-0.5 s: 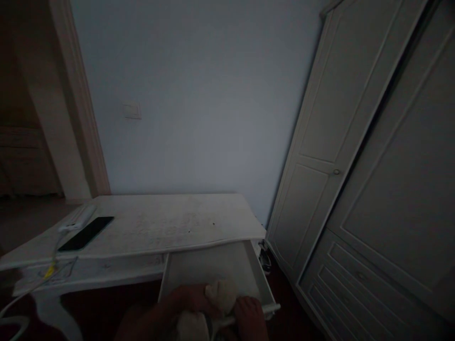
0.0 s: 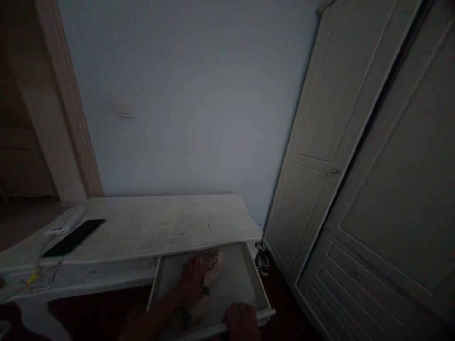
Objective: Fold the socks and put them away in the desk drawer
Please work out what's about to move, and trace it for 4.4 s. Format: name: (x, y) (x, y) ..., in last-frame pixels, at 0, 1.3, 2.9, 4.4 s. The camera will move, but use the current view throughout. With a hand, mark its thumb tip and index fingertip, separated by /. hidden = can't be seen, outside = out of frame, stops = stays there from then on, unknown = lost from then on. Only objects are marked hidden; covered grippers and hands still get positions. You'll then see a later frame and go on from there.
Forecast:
beige and gray cloth: (205, 282) (245, 295) (219, 298) (159, 284)
left hand: (201, 291)/(211, 259) (238, 313)/(250, 304) (217, 321)/(225, 313) (146, 305)/(154, 276)
right hand: (213, 326)/(225, 315) (223, 320)/(226, 318) unknown

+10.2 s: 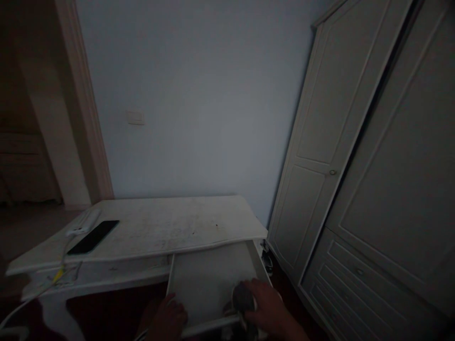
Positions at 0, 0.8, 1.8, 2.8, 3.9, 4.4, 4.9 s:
beige and gray cloth: (242, 301) (231, 284) (212, 286) (200, 289) (192, 293) (225, 264) (184, 278)
right hand: (246, 317)/(239, 286) (231, 281)/(232, 267) (217, 299)/(210, 267) (205, 300)/(193, 282) (195, 302)/(183, 286) (227, 262)/(226, 247) (181, 289)/(177, 265)

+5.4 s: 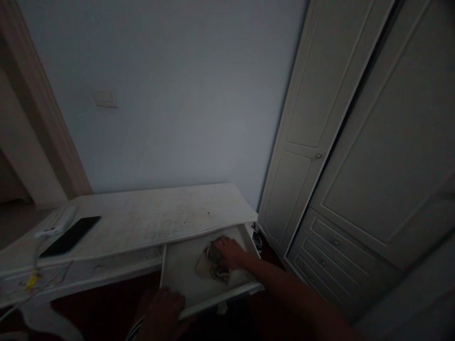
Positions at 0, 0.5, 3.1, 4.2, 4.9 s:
beige and gray cloth: (213, 261) (177, 261) (160, 265) (167, 307) (224, 293)
left hand: (188, 314)/(184, 307) (187, 316)/(186, 304) (194, 313)/(199, 303) (159, 287)/(164, 276) (181, 299)/(190, 295)
right hand: (219, 266)/(211, 246) (176, 278)/(174, 250) (142, 288)/(147, 263) (165, 325)/(155, 306) (226, 305)/(213, 287)

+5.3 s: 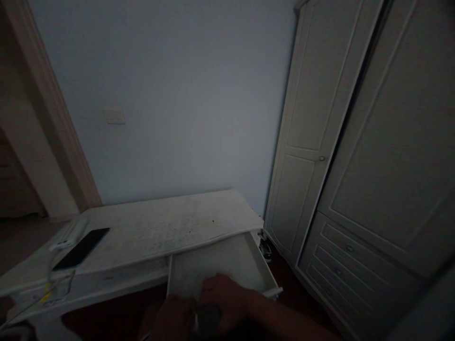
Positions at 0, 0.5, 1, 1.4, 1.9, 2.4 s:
beige and gray cloth: (208, 317) (214, 310) (225, 307) (223, 310) (223, 309) (213, 305)
right hand: (208, 333)/(199, 312) (212, 333)/(206, 306) (225, 324)/(215, 301) (218, 331)/(213, 302) (221, 328)/(213, 308) (208, 329)/(202, 313)

